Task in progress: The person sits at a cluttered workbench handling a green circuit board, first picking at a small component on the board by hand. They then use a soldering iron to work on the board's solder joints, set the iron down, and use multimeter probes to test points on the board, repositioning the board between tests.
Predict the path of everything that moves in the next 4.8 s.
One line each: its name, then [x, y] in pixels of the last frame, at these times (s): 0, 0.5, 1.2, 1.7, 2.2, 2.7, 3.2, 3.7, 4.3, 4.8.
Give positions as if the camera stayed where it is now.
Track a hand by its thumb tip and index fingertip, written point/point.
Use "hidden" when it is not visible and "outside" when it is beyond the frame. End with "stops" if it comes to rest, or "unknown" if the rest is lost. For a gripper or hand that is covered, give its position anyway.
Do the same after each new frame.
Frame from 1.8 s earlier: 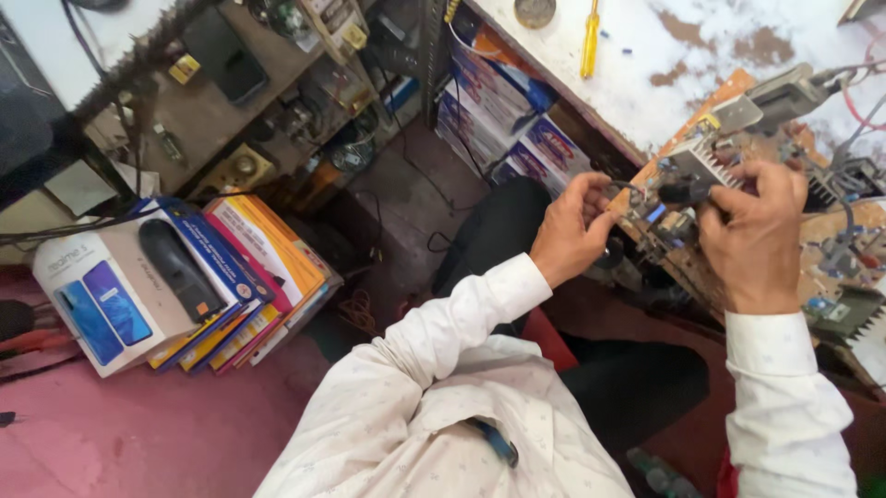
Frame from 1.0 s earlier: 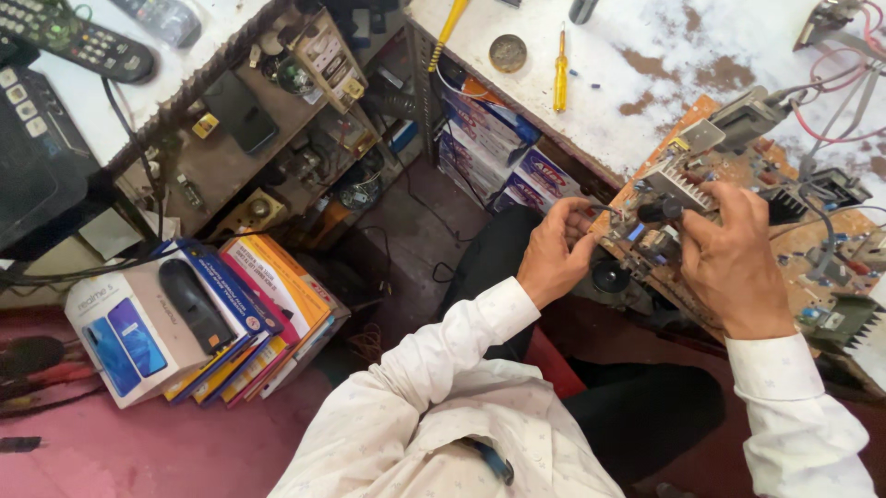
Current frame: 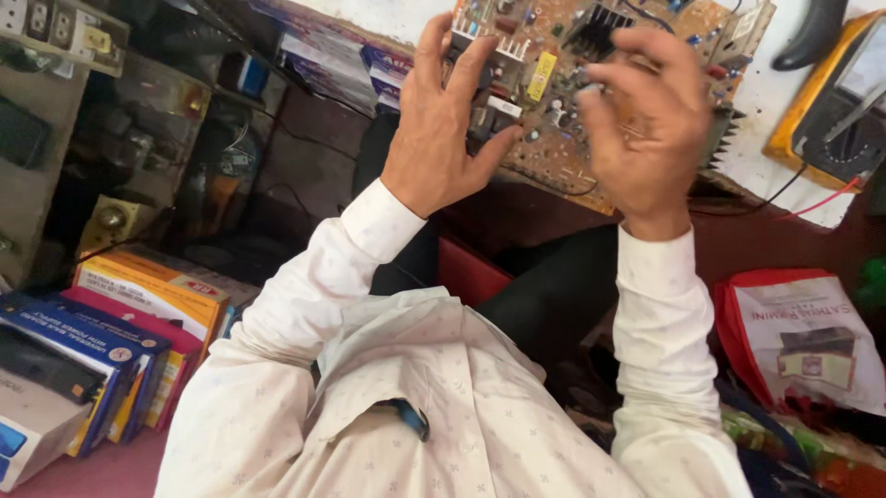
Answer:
green and brown circuit board: [588, 76] [605, 60] [594, 52] [612, 48] [733, 29] outside outside outside [563, 79] [558, 82]
small yellow screwdriver: outside outside outside outside outside outside outside [589, 117] [674, 140] [678, 152]
left hand: [515, 133]/[484, 44] [527, 127]/[502, 65] [524, 105]/[493, 73] [538, 96]/[506, 51] [661, 59]/[688, 64] [647, 98]/[687, 95] [557, 58]/[591, 52] [614, 93]/[657, 93] [575, 112]/[630, 121] [573, 116]/[626, 127]
right hand: [585, 97]/[598, 77] [712, 173]/[715, 157] [651, 154]/[723, 109] [665, 143]/[763, 94] outside outside outside [679, 116]/[630, 96] [672, 163]/[680, 148] [659, 158]/[675, 136]

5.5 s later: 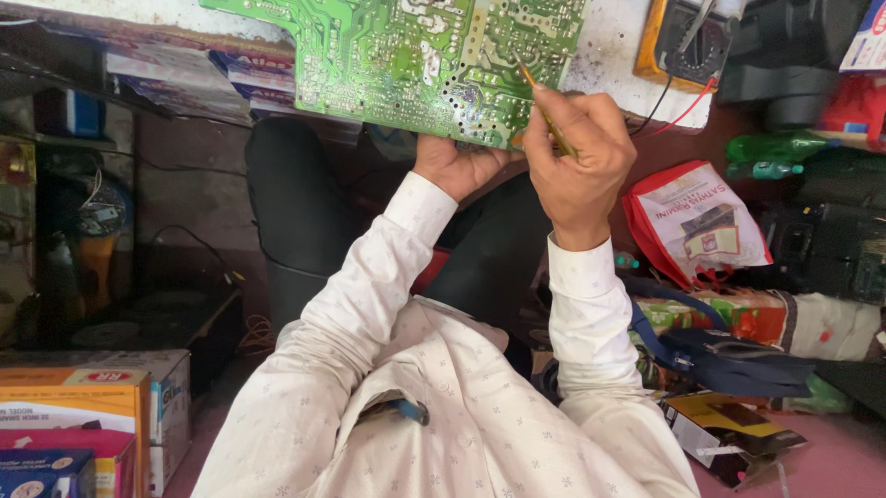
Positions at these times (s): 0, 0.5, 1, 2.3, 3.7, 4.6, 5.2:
green and brown circuit board: [426, 53] [428, 53] [426, 54] [431, 54] outside [411, 32] [354, 49]
small yellow screwdriver: [545, 111] [549, 103] [552, 100] [542, 89] outside hidden hidden
yellow soldering iron: outside outside outside outside outside [781, 219] [654, 190]
left hand: [449, 84]/[500, 81] [447, 85]/[503, 80] [449, 85]/[502, 82] [451, 84]/[501, 80] [450, 22]/[517, 14] [453, 88]/[508, 80] [412, 89]/[461, 80]
right hand: [537, 114]/[542, 87] [544, 100]/[550, 78] [547, 93]/[554, 73] [542, 113]/[535, 92] outside [841, 237]/[806, 174] [652, 185]/[655, 190]

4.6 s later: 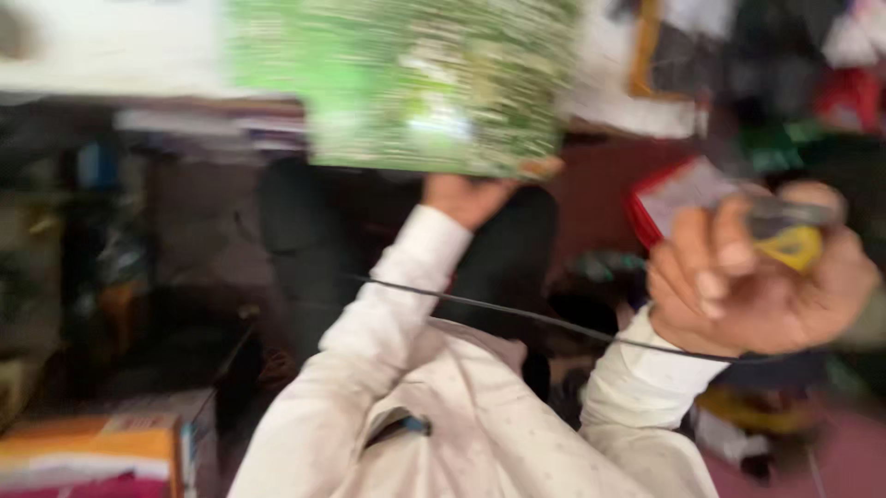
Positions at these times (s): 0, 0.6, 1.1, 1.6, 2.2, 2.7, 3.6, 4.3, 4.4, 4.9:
green and brown circuit board: [408, 69] [356, 91] [354, 97] [355, 99] [354, 98] [356, 97] [352, 101] [352, 100] [358, 105] [407, 100]
yellow soldering iron: [789, 238] [655, 203] [625, 167] [626, 163] [626, 163] [623, 154] [635, 164] [634, 158] [648, 164] [599, 183]
left hand: [452, 117]/[505, 105] [413, 122]/[460, 109] [411, 126]/[458, 115] [413, 128]/[459, 117] [416, 127]/[460, 116] [416, 128]/[464, 117] [414, 130]/[461, 121] [416, 130]/[462, 120] [420, 129]/[465, 119] [438, 115]/[488, 107]
right hand: [850, 249]/[808, 191] [656, 196]/[659, 200] [629, 152]/[628, 163] [632, 148]/[631, 166] [630, 147]/[631, 168] [627, 138]/[628, 155] [645, 150]/[642, 169] [646, 145]/[644, 163] [663, 150]/[660, 170] [626, 173]/[614, 183]

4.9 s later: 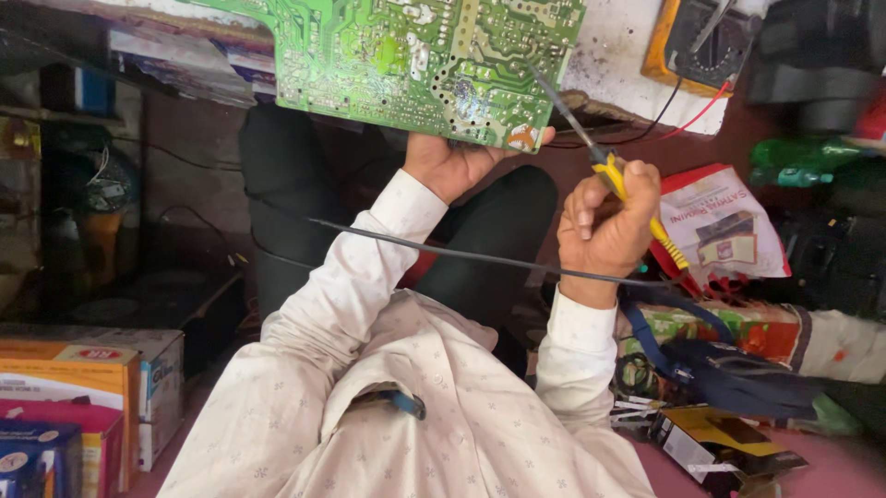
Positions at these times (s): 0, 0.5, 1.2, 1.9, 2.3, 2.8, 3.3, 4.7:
yellow soldering iron: [612, 174] [606, 159] [620, 151] [614, 146] [605, 148] [605, 149] [586, 163] [587, 160]
right hand: [644, 167]/[629, 177] [636, 144]/[617, 152] [650, 135]/[637, 149] [645, 132]/[635, 151] [638, 134]/[621, 149] [638, 136]/[622, 156] [617, 157]/[598, 166] [607, 147]/[603, 161]

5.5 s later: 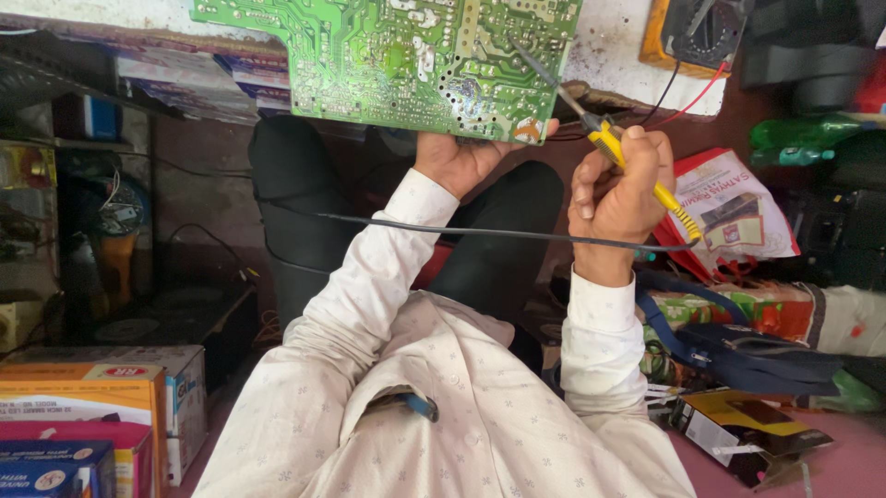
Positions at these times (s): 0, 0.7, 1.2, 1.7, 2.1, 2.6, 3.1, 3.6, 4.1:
yellow soldering iron: [609, 144] [611, 145] [615, 144] [602, 148] [596, 154] [617, 157] [605, 162] [601, 158] [606, 154]
right hand: [644, 130]/[626, 148] [644, 128]/[629, 147] [647, 129]/[632, 147] [638, 135]/[617, 152] [632, 143]/[609, 160] [653, 146]/[628, 159] [643, 148]/[621, 164] [638, 144]/[615, 163] [629, 137]/[620, 160]

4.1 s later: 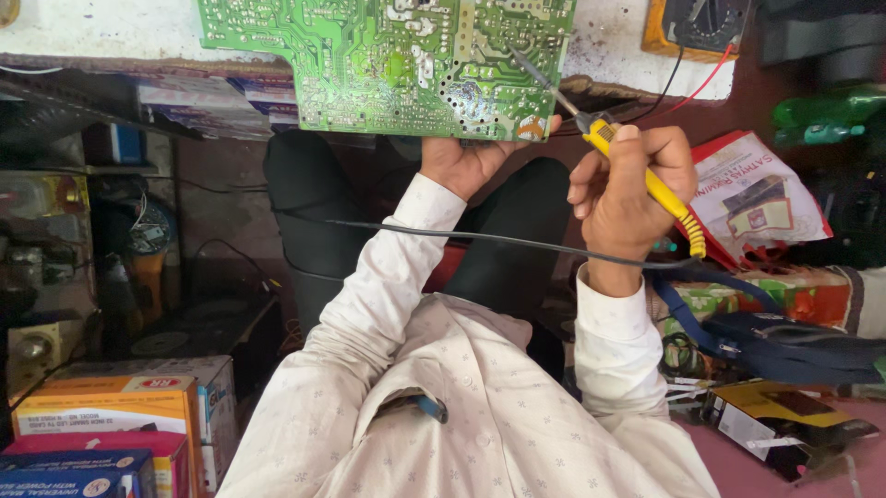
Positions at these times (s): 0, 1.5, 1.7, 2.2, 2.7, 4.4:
green and brown circuit board: [410, 58] outside outside outside stops
yellow soldering iron: [611, 144] [554, 138] [521, 138] outside outside hidden
left hand: [451, 77]/[510, 71] [412, 47]/[445, 40] [410, 35]/[440, 31] [393, 142]/[405, 149] [289, 227]/[281, 221] [363, 267]/[345, 232]
right hand: [633, 124]/[625, 148] [548, 160]/[534, 139] [509, 163]/[503, 134] outside outside [311, 111]/[326, 88]

